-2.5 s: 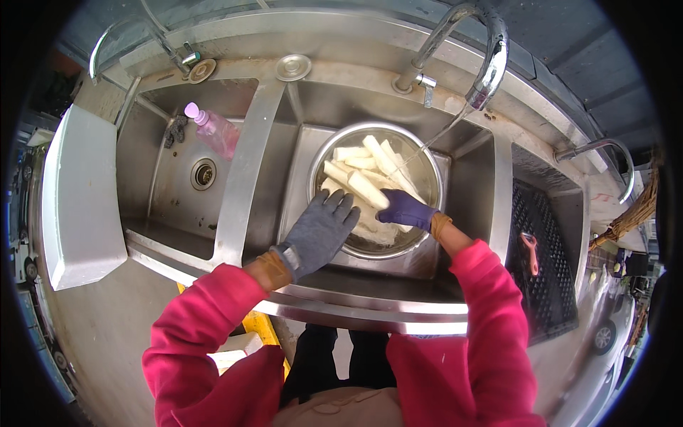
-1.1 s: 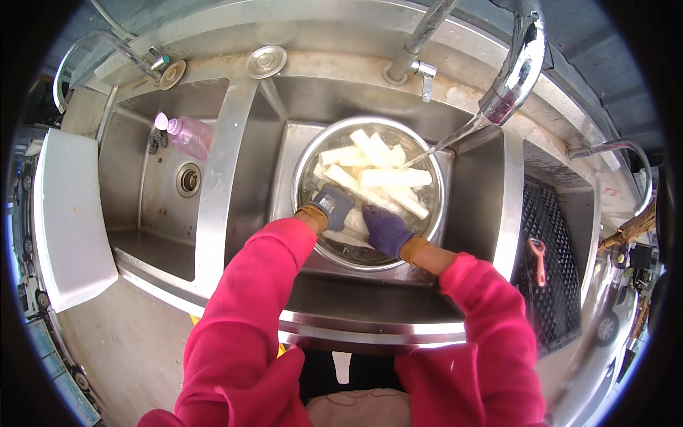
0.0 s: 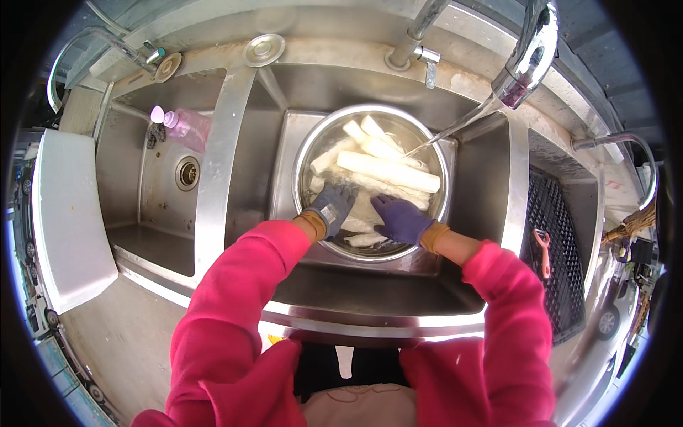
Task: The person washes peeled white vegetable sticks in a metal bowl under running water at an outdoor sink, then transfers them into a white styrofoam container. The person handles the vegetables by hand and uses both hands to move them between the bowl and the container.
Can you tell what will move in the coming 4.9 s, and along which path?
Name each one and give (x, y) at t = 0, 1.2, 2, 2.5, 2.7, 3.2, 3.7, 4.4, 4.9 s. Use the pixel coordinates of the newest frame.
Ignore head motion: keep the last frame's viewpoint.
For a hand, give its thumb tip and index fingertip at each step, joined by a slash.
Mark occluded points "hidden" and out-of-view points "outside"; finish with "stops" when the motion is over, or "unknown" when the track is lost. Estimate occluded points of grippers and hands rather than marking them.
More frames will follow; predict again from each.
pile of peeled white vegetable sticks: (374, 177) (372, 178) (369, 171) (368, 169) (365, 174) (367, 184) (363, 184) (357, 182) (371, 188)
left hand: (341, 220)/(350, 190) (347, 213)/(352, 192) (341, 223)/(344, 209) (329, 197)/(330, 186) (336, 205)/(335, 187) (369, 186)/(365, 166) (365, 214)/(361, 198) (370, 206)/(368, 180) (353, 166)/(332, 147)
right hand: (375, 225)/(376, 201) (383, 212)/(379, 187) (372, 221)/(368, 200) (357, 220)/(365, 195) (373, 200)/(378, 178) (378, 202)/(376, 169) (382, 171)/(384, 151) (383, 202)/(381, 180) (384, 169)/(394, 137)

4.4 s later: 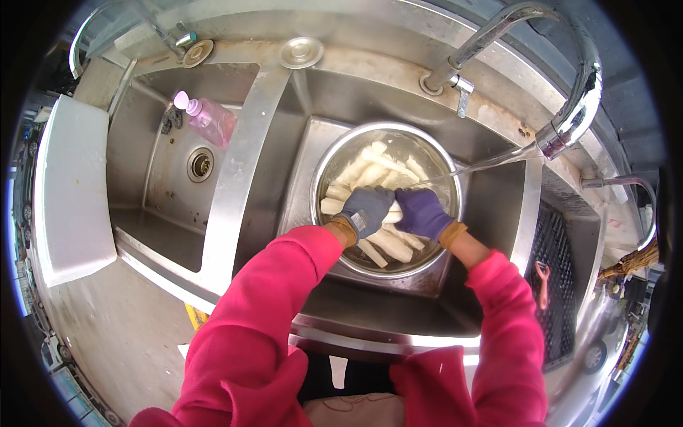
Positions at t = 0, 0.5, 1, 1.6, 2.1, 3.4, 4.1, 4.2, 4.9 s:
bunch of peeled white vegetable sticks: hidden hidden hidden hidden hidden (352, 202) (386, 175) (399, 173) (459, 162)
pile of peeled white vegetable sticks: (378, 199) (387, 206) (386, 201) (382, 201) (386, 209) (394, 191) (388, 222) stops
left hand: (382, 222)/(384, 197) (369, 181)/(350, 159) (376, 184)/(364, 180) (360, 185)/(363, 160) (381, 211)/(389, 192) (366, 215)/(354, 223) (391, 196)/(388, 184) (407, 201)/(400, 174) (464, 201)/(449, 156)
right hand: (396, 220)/(396, 198) (400, 188)/(412, 157) (399, 186)/(392, 179) (408, 213)/(413, 200) (411, 212)/(410, 191) (358, 230)/(377, 180) (389, 200)/(387, 177) (398, 203)/(397, 171) (439, 203)/(450, 165)

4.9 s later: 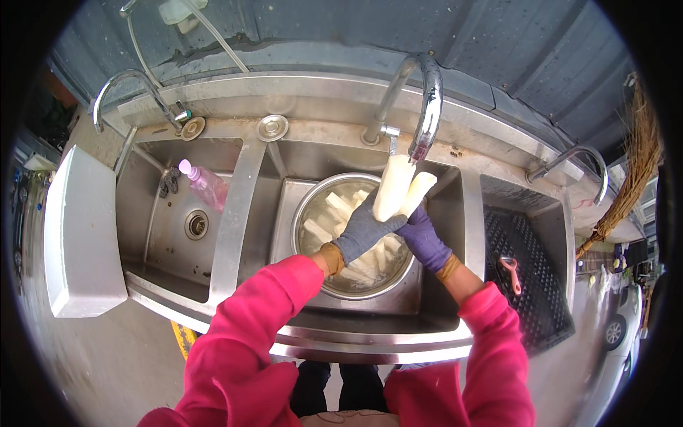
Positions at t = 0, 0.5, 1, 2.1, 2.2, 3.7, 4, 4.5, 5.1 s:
bunch of peeled white vegetable sticks: (398, 190) (389, 182) (383, 176) (400, 193) (401, 191) (209, 171) (46, 216) hidden (50, 266)
left hand: (405, 217)/(390, 188) (402, 200)/(399, 182) (403, 194)/(380, 165) (413, 232)/(392, 176) (414, 230)/(393, 174) (223, 137)/(245, 124) (76, 143)/(102, 125) unknown
right hand: (388, 224)/(393, 195) (382, 214)/(388, 186) (377, 212)/(382, 183) (382, 236)/(398, 188) (382, 234)/(397, 187) (440, 287)/(440, 271) (451, 291)/(451, 275) (294, 284)/(290, 254) (87, 304)/(72, 287)

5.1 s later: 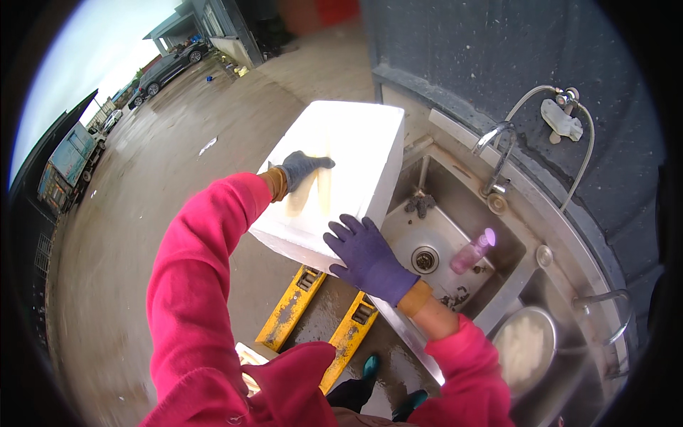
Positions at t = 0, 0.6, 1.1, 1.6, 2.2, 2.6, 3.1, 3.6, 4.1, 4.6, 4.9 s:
bunch of peeled white vegetable sticks: (312, 190) (339, 208) (339, 208) hidden hidden hidden hidden hidden hidden hidden hidden
bunch of peeled white vegetable sticks: hidden hidden hidden hidden hidden (517, 340) (530, 340) (567, 345) (575, 340) (584, 330) (579, 335)
pile of peeled white vegetable sticks: (521, 350) (521, 350) (521, 350) (521, 350) (509, 351) (505, 363) (522, 361) stops
left hand: (332, 163)/(321, 170) (331, 205)/(312, 198) (339, 162)/(338, 148) (498, 301)/(508, 277) (516, 338)/(501, 319) (523, 332)/(513, 330) (538, 340)/(533, 331) (562, 366)/(572, 322) (576, 361)/(579, 334) (587, 344)/(587, 326) (580, 351)/(582, 327)
right hand: (335, 268)/(328, 237) (332, 261)/(325, 241) (387, 289)/(393, 258) (520, 361)/(529, 352) (510, 350)/(530, 335) (517, 357)/(519, 352) (529, 348)/(528, 339) (548, 358)/(568, 339) (556, 356)/(571, 338) (569, 344)/(587, 322) (561, 353)/(585, 330)

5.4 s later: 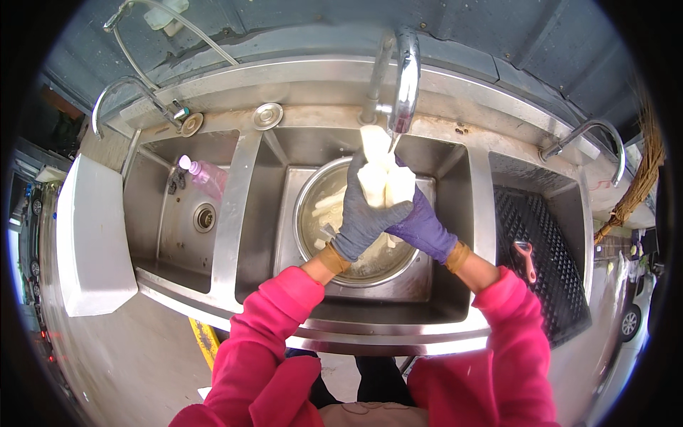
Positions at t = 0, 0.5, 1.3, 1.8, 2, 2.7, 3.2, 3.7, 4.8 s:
bunch of peeled white vegetable sticks: (382, 176) (370, 202) (381, 206) (387, 202) (391, 189) (432, 143) (450, 131) (419, 216) (93, 241)
left hand: (410, 206)/(370, 152) (392, 182)/(362, 166) (382, 187)/(383, 173) (385, 191)/(378, 159) (384, 191)/(377, 152) (407, 174)/(410, 135) (366, 195)/(364, 174) (199, 271)/(196, 256) (96, 294)/(80, 283)
right hand: (366, 218)/(378, 164) (365, 217)/(359, 200) (386, 190)/(375, 187) (391, 199)/(381, 195) (394, 195)/(380, 185) (440, 140)/(413, 131) (472, 127)/(454, 112) (444, 204)/(421, 193) (74, 219)/(84, 218)

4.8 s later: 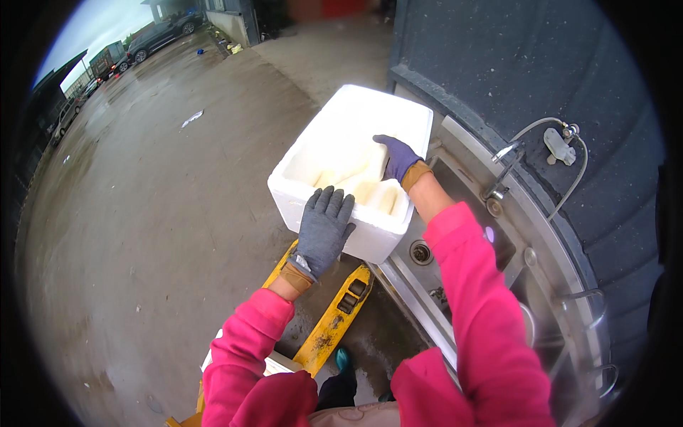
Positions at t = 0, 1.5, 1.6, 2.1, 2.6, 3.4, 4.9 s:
bunch of peeled white vegetable sticks: hidden hidden hidden hidden (500, 333) (542, 338) (551, 327)
pile of peeled white vegetable sticks: hidden (511, 340) (513, 339) (528, 342) (542, 353) stops
left hand: (349, 227)/(348, 197) (355, 199)/(354, 168) (379, 207)/(379, 176) (510, 337)/(498, 337) (505, 325)/(495, 322) (538, 354)/(543, 323) (551, 337)/(547, 315)
right hand: (373, 135)/(369, 143) (481, 358)/(492, 335) (481, 356)/(495, 336) (498, 342)/(510, 325) (503, 337)/(506, 321) (527, 346)/(540, 333) (536, 342)/(552, 322)

